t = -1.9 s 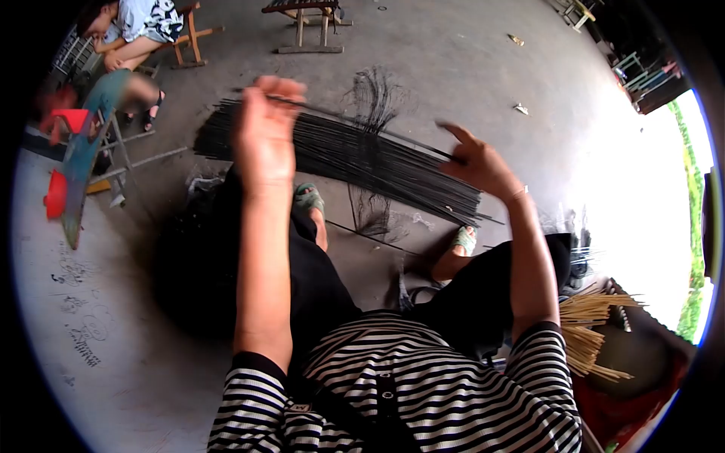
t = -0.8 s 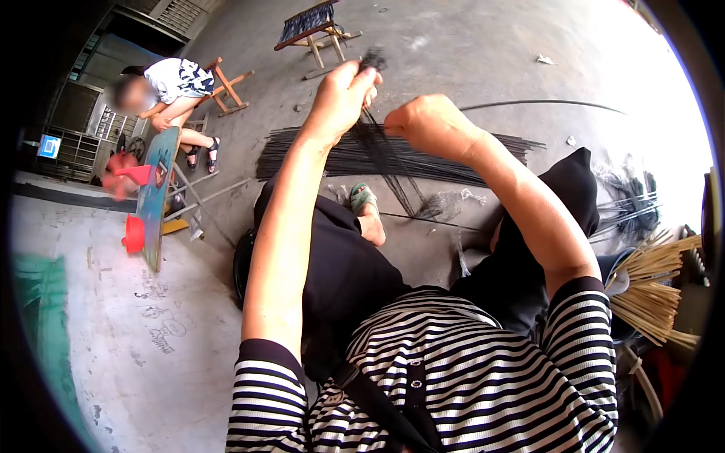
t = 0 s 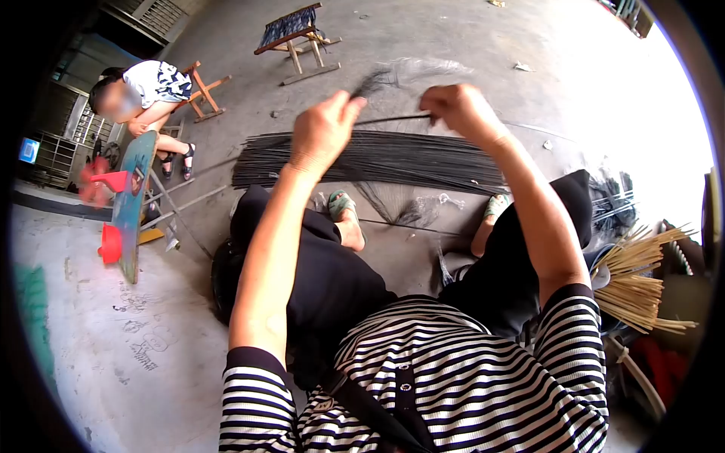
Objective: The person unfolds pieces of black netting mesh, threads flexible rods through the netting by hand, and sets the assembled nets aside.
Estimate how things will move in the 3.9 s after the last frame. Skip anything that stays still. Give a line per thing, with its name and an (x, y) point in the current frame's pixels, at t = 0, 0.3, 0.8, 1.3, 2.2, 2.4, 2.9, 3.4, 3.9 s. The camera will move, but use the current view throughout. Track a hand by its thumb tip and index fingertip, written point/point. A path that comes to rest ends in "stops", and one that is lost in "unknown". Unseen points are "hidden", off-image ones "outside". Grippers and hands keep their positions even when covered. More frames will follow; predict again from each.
black netting mesh: (379, 125) (391, 123) (405, 196) (403, 196) (405, 202) (405, 199) (402, 198) (399, 208) (394, 200)
thin black flexible rod: (402, 117) (371, 107) (455, 144) (389, 224) (363, 211) stops
thin black flexible rod: hidden hidden hidden hidden hidden hidden hidden (389, 163) (380, 119)
left hand: (358, 99)/(341, 109) (334, 112)/(322, 105) (422, 223)/(424, 226) (414, 215)/(421, 220) (379, 196)/(383, 198) (389, 192)/(401, 202) (377, 189)/(380, 192) (424, 237)/(422, 251) (398, 206)/(405, 208)
right hand: (429, 103)/(427, 106) (472, 105)/(472, 108) (449, 149)/(449, 147) (439, 225)/(440, 223) (451, 188)/(449, 191) (428, 190)/(427, 194) (440, 173)/(442, 174) (432, 171)/(434, 172) (427, 120)/(426, 121)

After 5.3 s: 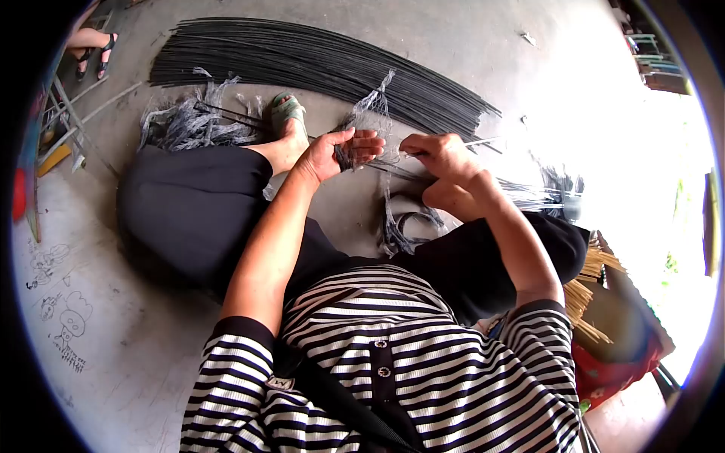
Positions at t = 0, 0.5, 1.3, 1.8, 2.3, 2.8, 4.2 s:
thin black flexible rod: (476, 143) (468, 138) (465, 142) (463, 143) (459, 140) (459, 146) (474, 147)
left hand: (352, 128)/(374, 135) (354, 120)/(379, 130) (359, 121)/(383, 132) (358, 121)/(381, 132) (362, 125)/(381, 132) (365, 129)/(384, 135) (374, 140)/(382, 142)
right hand: (421, 154)/(412, 143) (408, 140)/(405, 132) (402, 138)/(398, 134) (403, 137)/(400, 134) (395, 137)/(384, 130) (389, 140)/(381, 134) (420, 138)/(415, 135)

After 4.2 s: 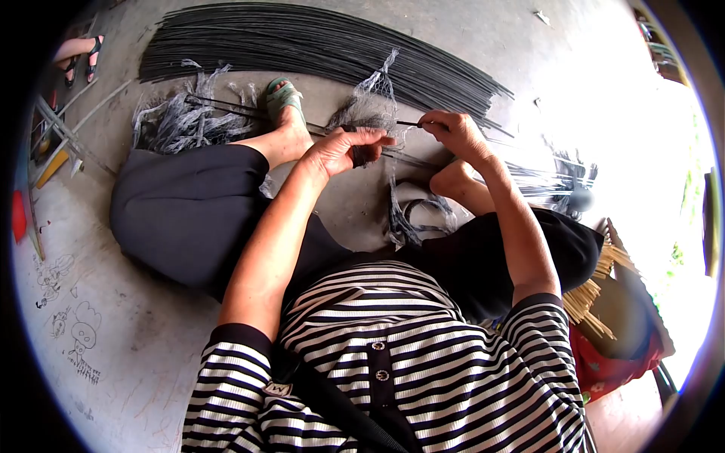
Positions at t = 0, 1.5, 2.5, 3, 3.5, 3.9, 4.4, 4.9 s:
thin black flexible rod: (487, 139) (479, 139) (474, 133) (472, 134) (476, 133) (467, 132) stops
left hand: (375, 132)/(385, 133) (362, 105)/(386, 110) (362, 110)/(383, 114) (363, 109)/(386, 117) stops
right hand: (427, 128)/(422, 125) (407, 129)/(403, 123) (407, 129)/(393, 119) (403, 134)/(396, 127) (409, 126)/(399, 118) (400, 133)/(387, 124) (389, 139)/(382, 128) (392, 135)/(385, 128)

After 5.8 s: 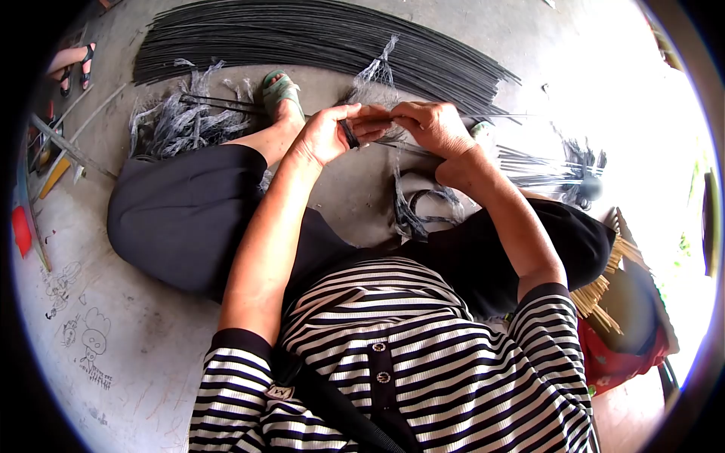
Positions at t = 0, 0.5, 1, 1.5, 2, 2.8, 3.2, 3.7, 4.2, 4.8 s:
thin black flexible rod: (473, 116) (470, 115) (467, 114) (468, 117) (472, 109) (471, 110) (462, 122) (463, 125) (465, 127) (469, 133)
left hand: (357, 103)/(381, 109) (357, 103)/(381, 110) (355, 102)/(378, 109) (355, 103)/(376, 111) (353, 100)/(378, 107) (355, 104)/(376, 111) (355, 107)/(376, 113) (355, 108)/(374, 114) (357, 109)/(375, 114) (363, 117)/(373, 122)
right hand: (400, 120)/(390, 113) (393, 123)/(390, 118) (383, 125)/(380, 119) (383, 126)/(380, 120) (391, 121)/(387, 116) (395, 122)/(387, 114) (382, 131)/(375, 125) (381, 130)/(370, 118) (385, 131)/(380, 121) (389, 132)/(378, 125)

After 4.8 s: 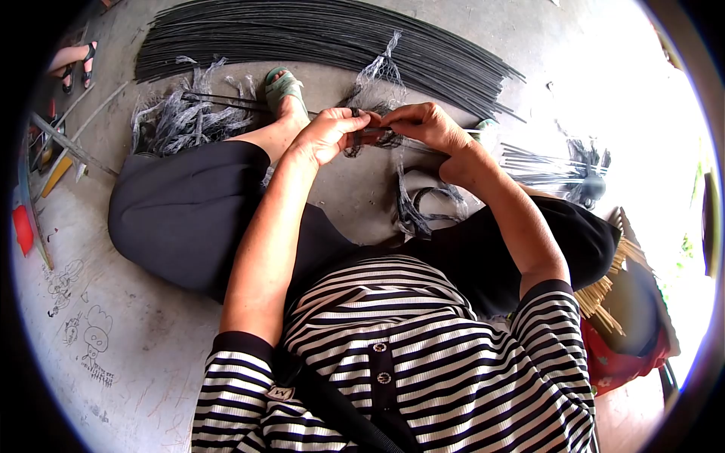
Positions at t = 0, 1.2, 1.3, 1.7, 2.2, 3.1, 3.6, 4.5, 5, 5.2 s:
thin black flexible rod: (473, 131) (474, 144) (475, 146) (482, 140) (483, 142) (482, 125) (473, 123) (477, 117) (476, 116) (469, 120)
left hand: (366, 114)/(377, 119) (352, 99)/(347, 114) (324, 90)/(319, 108) (311, 82)/(320, 102) (289, 78)/(310, 99) (351, 101)/(380, 108) (355, 101)/(380, 108) (353, 97)/(379, 107) (354, 97)/(380, 109) (356, 101)/(380, 113)
right hand: (393, 130)/(382, 122) (381, 131)/(371, 121) (382, 139)/(371, 134) (403, 121)/(397, 120) (405, 122)/(400, 124) (401, 120)/(394, 110) (392, 129)/(379, 116) (398, 115)/(393, 108) (397, 117)/(391, 109) (383, 127)/(373, 116)

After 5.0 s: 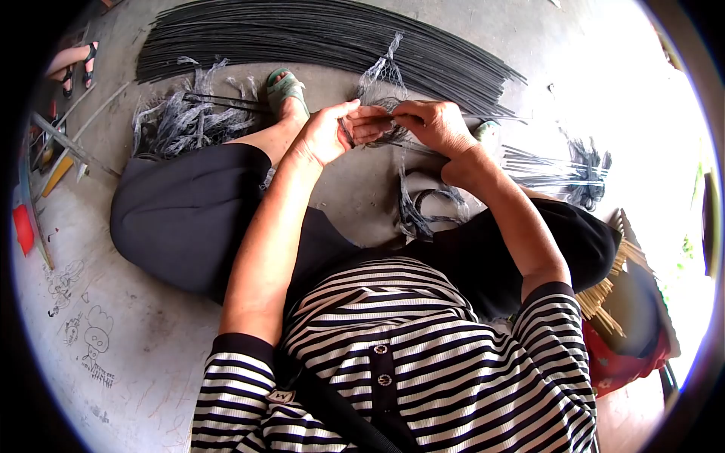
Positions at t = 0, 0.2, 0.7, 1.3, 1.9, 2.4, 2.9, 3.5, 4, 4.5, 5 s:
thin black flexible rod: (478, 118) (471, 122) (471, 125) (472, 128) (468, 149) (473, 142) (478, 141) (477, 140) (479, 125) (473, 124) (473, 124)
left hand: (356, 99)/(383, 111) (358, 103)/(383, 115) (357, 103)/(381, 113) (366, 110)/(386, 118) (343, 93)/(341, 113) (366, 91)/(375, 118) (270, 80)/(293, 97) (343, 99)/(352, 109) (361, 104)/(385, 117) stops
right hand: (400, 119)/(394, 111) (386, 129)/(376, 118) (387, 128)/(380, 122) (394, 129)/(392, 124) (381, 137)/(374, 133) (391, 131)/(387, 127) (401, 130)/(398, 125) (400, 131)/(397, 125) (404, 123)/(399, 115) (391, 128)/(381, 113) (392, 131)/(387, 124)

